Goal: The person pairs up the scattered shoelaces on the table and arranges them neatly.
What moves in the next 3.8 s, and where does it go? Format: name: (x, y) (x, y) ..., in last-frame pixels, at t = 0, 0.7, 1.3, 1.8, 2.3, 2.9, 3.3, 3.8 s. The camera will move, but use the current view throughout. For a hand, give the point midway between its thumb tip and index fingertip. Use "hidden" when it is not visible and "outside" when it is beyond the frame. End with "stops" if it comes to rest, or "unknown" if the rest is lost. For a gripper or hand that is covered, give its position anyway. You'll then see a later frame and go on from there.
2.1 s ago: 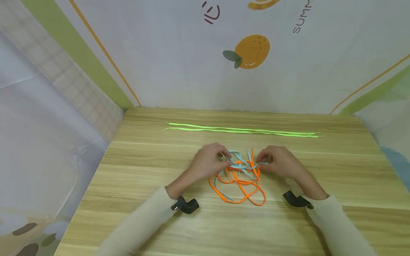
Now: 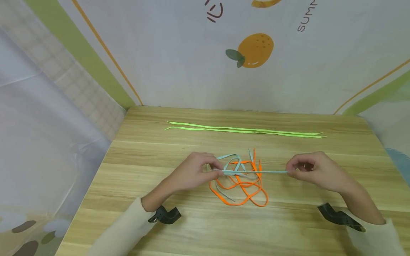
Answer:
light blue shoelace: (236, 172) (243, 166) (249, 162) (249, 158) (249, 154) (249, 149) (249, 145) hidden
left hand: (219, 174) (201, 167) (184, 161) (173, 154) (163, 148) (158, 141) (156, 137) unknown
right hand: (286, 174) (307, 167) (320, 164) (324, 164) (328, 162) (332, 157) (335, 152) unknown

